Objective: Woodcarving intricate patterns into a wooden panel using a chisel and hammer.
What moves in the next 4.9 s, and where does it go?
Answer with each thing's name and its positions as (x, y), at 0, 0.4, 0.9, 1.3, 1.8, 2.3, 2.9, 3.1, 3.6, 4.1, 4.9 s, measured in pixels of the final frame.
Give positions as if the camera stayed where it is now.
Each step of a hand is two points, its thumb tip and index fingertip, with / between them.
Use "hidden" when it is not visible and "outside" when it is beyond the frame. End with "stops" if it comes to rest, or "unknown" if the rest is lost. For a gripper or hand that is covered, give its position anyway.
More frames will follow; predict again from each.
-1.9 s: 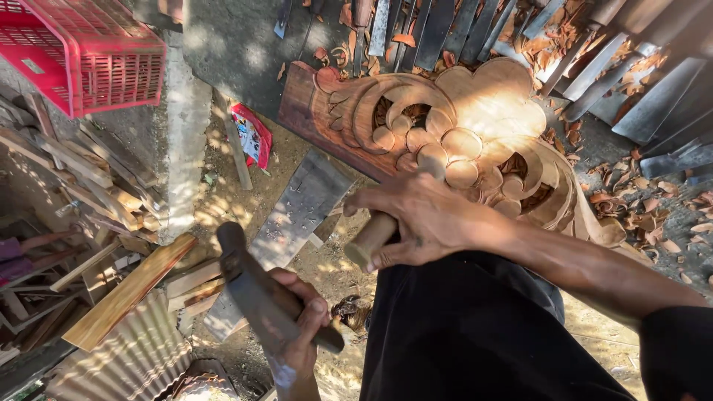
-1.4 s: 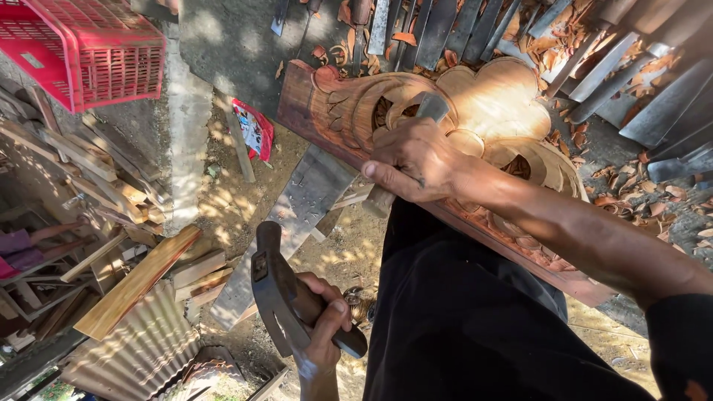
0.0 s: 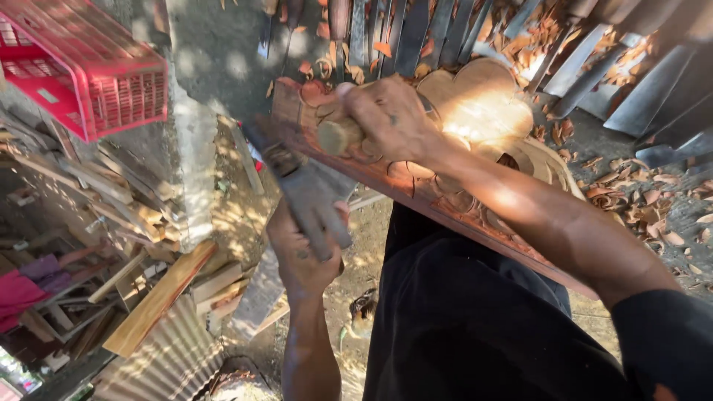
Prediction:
claw hammer with wooden handle: (301, 192) (131, 341) (308, 194) (132, 338) (320, 196) outside (333, 193) (303, 214) (355, 173) (337, 183) (357, 158)
wooden-handled carving chisel: (368, 125) (366, 134) (349, 98) (370, 116) (356, 106) (381, 136) (369, 120) (381, 133) (385, 129) (388, 127) (391, 123)
left hand: (340, 201)/(324, 191) (287, 253)/(252, 248) (335, 211)/(330, 207) (250, 245)/(235, 251) (345, 214)/(337, 206) (232, 322)/(215, 328) (358, 208)/(351, 199) (332, 232)/(325, 230) (368, 192)/(363, 181) (354, 206)/(350, 203) (366, 190)/(357, 182)
right hand: (343, 86)/(346, 121) (348, 104)/(364, 129) (331, 98)/(324, 72) (360, 84)/(368, 115) (339, 94)/(339, 80) (368, 110)/(380, 132) (340, 107)/(349, 103) (367, 106)/(377, 127) (379, 109)/(378, 126) (377, 107)/(376, 132) (382, 109)/(388, 113)

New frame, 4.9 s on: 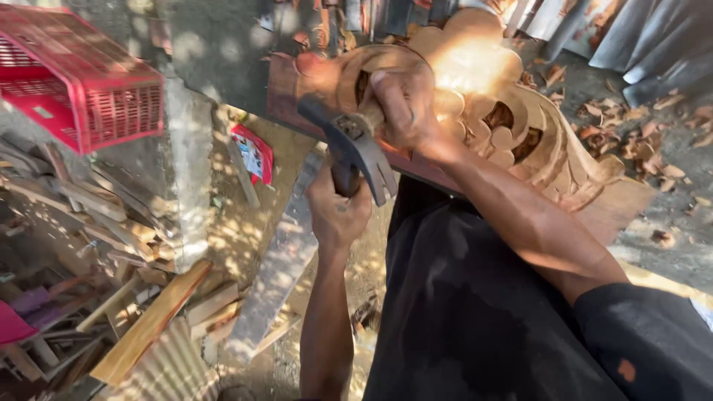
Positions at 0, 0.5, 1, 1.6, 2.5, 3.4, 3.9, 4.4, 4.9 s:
claw hammer with wooden handle: (350, 150) (323, 176) (145, 302) (370, 165) (390, 168) (296, 102) (349, 14) (636, 65) (561, 83)
wooden-handled carving chisel: (377, 109) (386, 117) (397, 117) (398, 120) (413, 117) (595, 170) (544, 61) (556, 79) (504, 103)
left hand: (360, 180)/(352, 174) (347, 193)/(341, 192) (255, 233)/(236, 243) (376, 177)/(363, 156) (380, 172)/(371, 161) (312, 117)/(306, 94) (338, 46)/(351, 4) (576, 39)/(640, 15) (514, 75)/(610, 52)
right hand: (366, 94)/(373, 102) (387, 91)/(390, 107) (397, 95)/(392, 113) (397, 99)/(399, 112) (415, 105)/(415, 118) (537, 160)/(548, 155) (488, 73)/(501, 64) (467, 98)/(478, 89) (461, 110)/(469, 101)

